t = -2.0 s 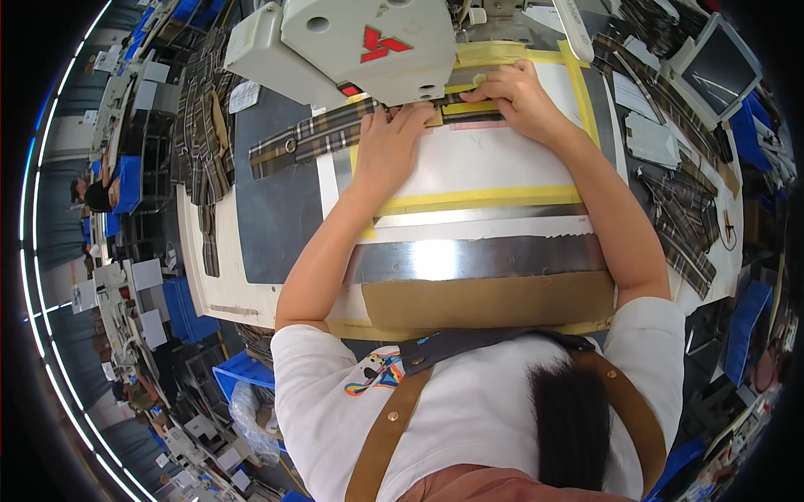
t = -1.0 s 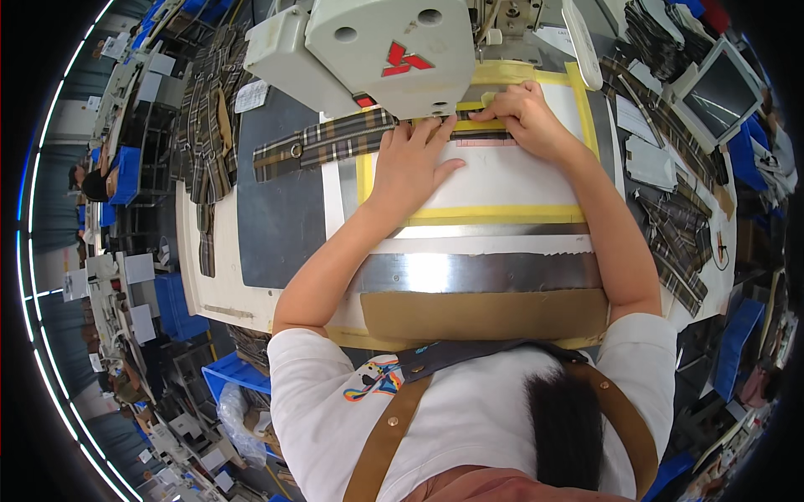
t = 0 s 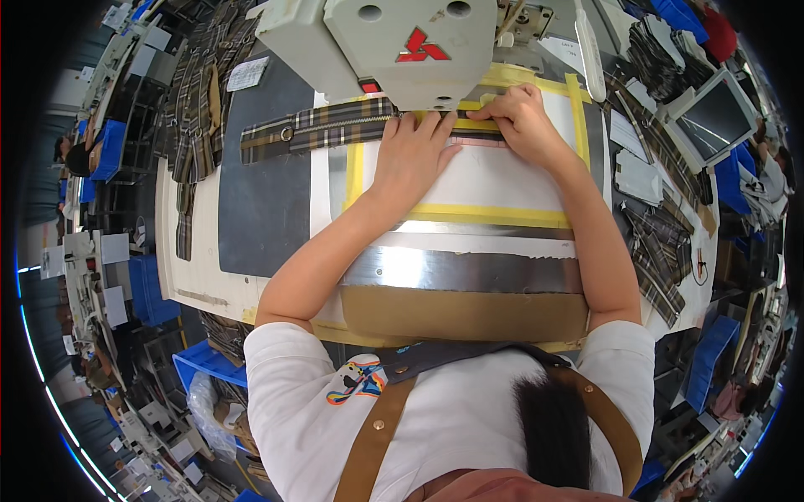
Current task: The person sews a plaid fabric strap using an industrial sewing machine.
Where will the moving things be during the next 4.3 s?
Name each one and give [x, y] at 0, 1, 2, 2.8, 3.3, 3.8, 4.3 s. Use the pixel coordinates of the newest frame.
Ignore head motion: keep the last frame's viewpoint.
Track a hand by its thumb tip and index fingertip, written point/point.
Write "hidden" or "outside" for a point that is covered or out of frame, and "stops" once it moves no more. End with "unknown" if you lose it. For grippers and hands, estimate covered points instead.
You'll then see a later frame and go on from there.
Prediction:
left hand: [455, 147]/[454, 113] [457, 150]/[453, 114] [447, 150]/[449, 118] [422, 153]/[453, 126] [423, 148]/[451, 127] [423, 151]/[450, 129] [418, 147]/[444, 127]
right hand: [501, 117]/[476, 115] [544, 131]/[529, 124] [508, 116]/[522, 123] [497, 85]/[504, 100] [487, 89]/[501, 108] [468, 84]/[476, 110] [468, 79]/[467, 99]

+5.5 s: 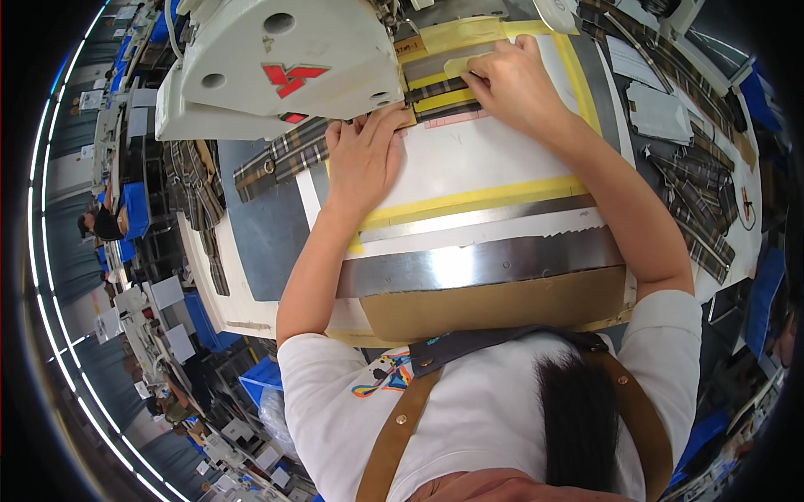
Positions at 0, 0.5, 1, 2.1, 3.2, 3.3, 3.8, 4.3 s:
plaid fabric strap with metal ring: [324, 138] [325, 139] [333, 137] [345, 129] stops
yellow slotted guide plate: [443, 97] [443, 97] [443, 97] [443, 97] [467, 91] stops
left hand: [391, 138]/[405, 116] [391, 139]/[405, 117] [426, 141]/[418, 96] [435, 127]/[427, 92] stops
right hand: [473, 76]/[479, 82] [474, 76]/[477, 83] [472, 75]/[482, 83] [490, 72]/[504, 78] [547, 81]/[509, 75] [546, 84]/[509, 78] [545, 106]/[511, 103] [519, 111]/[480, 108]

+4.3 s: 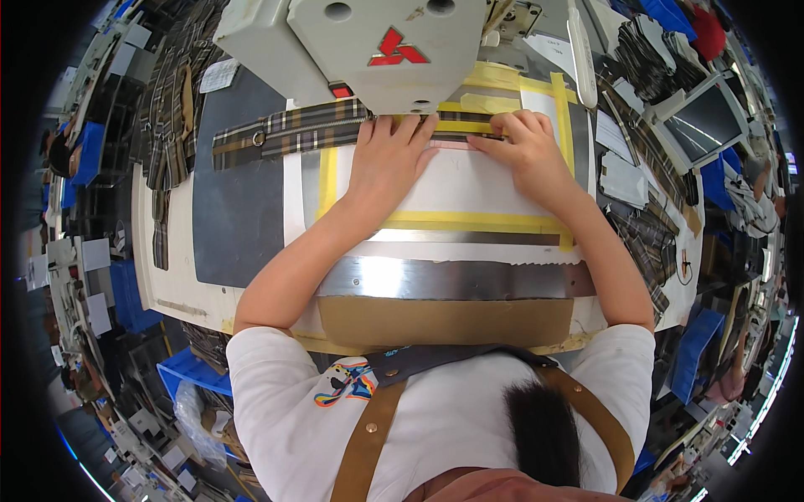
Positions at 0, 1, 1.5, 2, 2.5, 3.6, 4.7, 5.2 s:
plaid fabric strap with metal ring: [347, 125] [346, 125] [348, 128] [334, 127] [330, 127] [329, 126] [343, 128] [342, 124]
right hand: [509, 153]/[477, 142] [525, 135]/[498, 117] [469, 151]/[445, 124] [467, 147]/[449, 125] [468, 148]/[448, 125] [469, 147]/[446, 124] [463, 150]/[444, 125] [463, 144]/[439, 121]

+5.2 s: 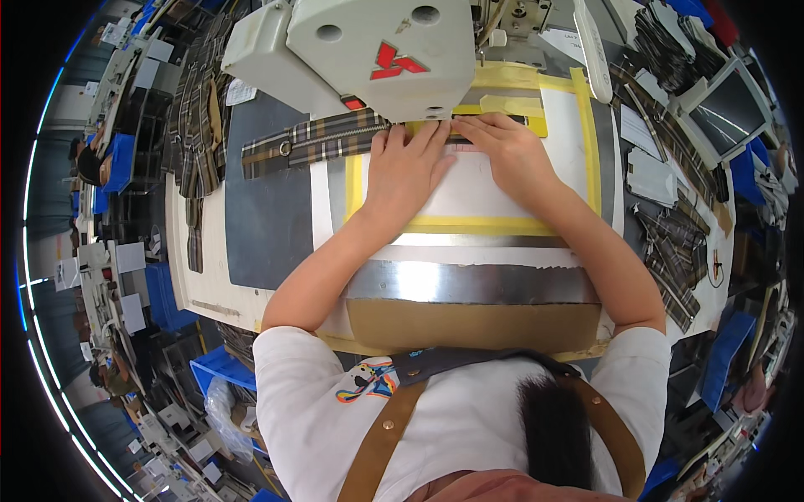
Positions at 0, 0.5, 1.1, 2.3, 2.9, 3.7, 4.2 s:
yellow slotted guide plate: [495, 124] [494, 122] [496, 122] [496, 121] [497, 122] [496, 122] [501, 102]
left hand: [448, 160]/[446, 122] [430, 152]/[434, 131] [428, 157]/[437, 132] [429, 160]/[439, 132] [428, 160]/[439, 134] [412, 151]/[415, 130] [398, 143]/[394, 127]
right hand: [488, 147]/[462, 125] [490, 147]/[462, 125] [489, 145]/[464, 125] [491, 143]/[463, 122] [490, 144]/[463, 124] [485, 144]/[465, 125] [490, 120]/[469, 106]

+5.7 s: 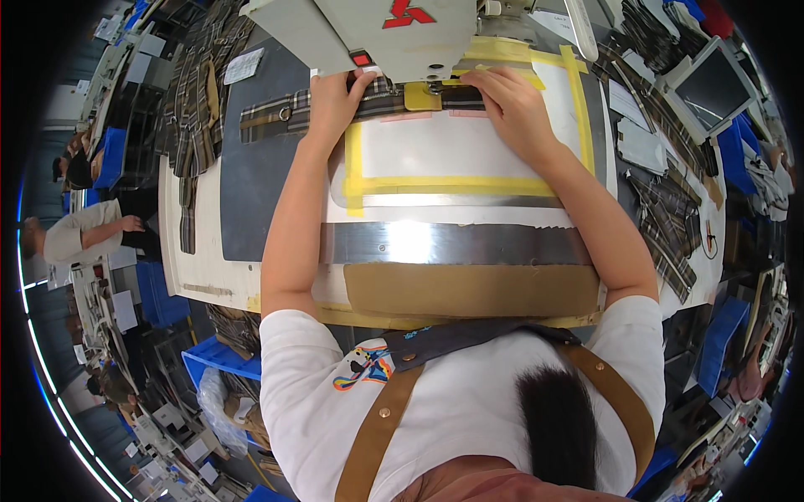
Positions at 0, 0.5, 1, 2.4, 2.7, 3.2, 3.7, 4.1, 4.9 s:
plaid fabric strap with metal ring: [369, 100] [371, 99] [371, 99] [368, 99] [370, 99] [379, 97] [386, 95] [382, 96] [368, 100]
yellow slotted guide plate: [496, 78] [494, 88] [496, 85] [491, 81] [493, 71] [491, 79] [492, 77] [490, 70] [497, 48]
left hand: [371, 73]/[358, 77] [372, 73]/[358, 77] [371, 74]/[357, 77] [372, 73]/[362, 79] [375, 73]/[365, 79] [383, 70]/[371, 81] [388, 69]/[372, 81] [380, 70]/[368, 70] [404, 96]/[391, 78]
right hand: [486, 90]/[470, 80] [485, 98]/[470, 89] [484, 101]/[468, 90] [485, 101]/[472, 89] [488, 91]/[470, 77] [489, 106]/[465, 91] [496, 101]/[470, 85] [494, 92]/[469, 77] [489, 78]/[472, 72]

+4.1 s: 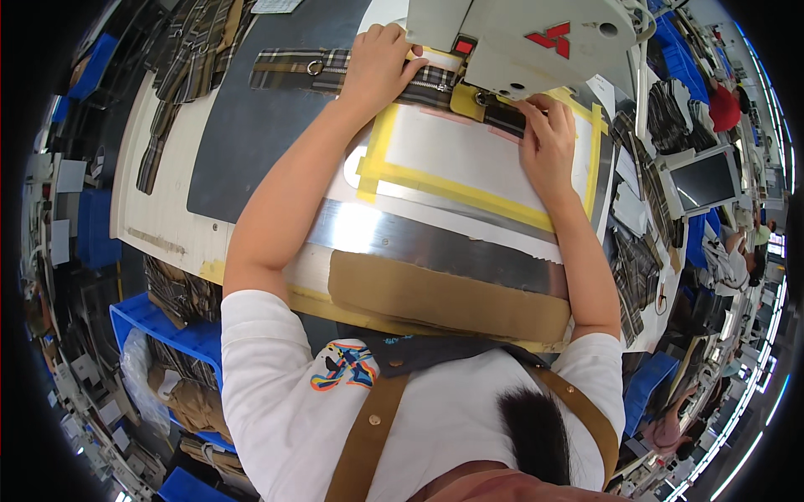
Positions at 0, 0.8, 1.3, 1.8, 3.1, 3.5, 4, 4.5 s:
plaid fabric strap with metal ring: [421, 85] [406, 84] stops
yellow slotted guide plate: [534, 103] [546, 85] [543, 84] [545, 83] stops
left hand: [427, 59]/[414, 54] [441, 93]/[435, 71] [438, 92]/[435, 74] [438, 92]/[435, 74] [439, 96]/[441, 80] [432, 94]/[437, 78] [428, 86]/[420, 63] [426, 85]/[420, 67]
right hand: [528, 123]/[515, 102] [527, 108]/[515, 97] [541, 112]/[530, 103] [546, 116]/[536, 108] [519, 107]/[522, 100] [532, 112]/[526, 94] [528, 116]/[521, 96] [518, 118]/[515, 98]

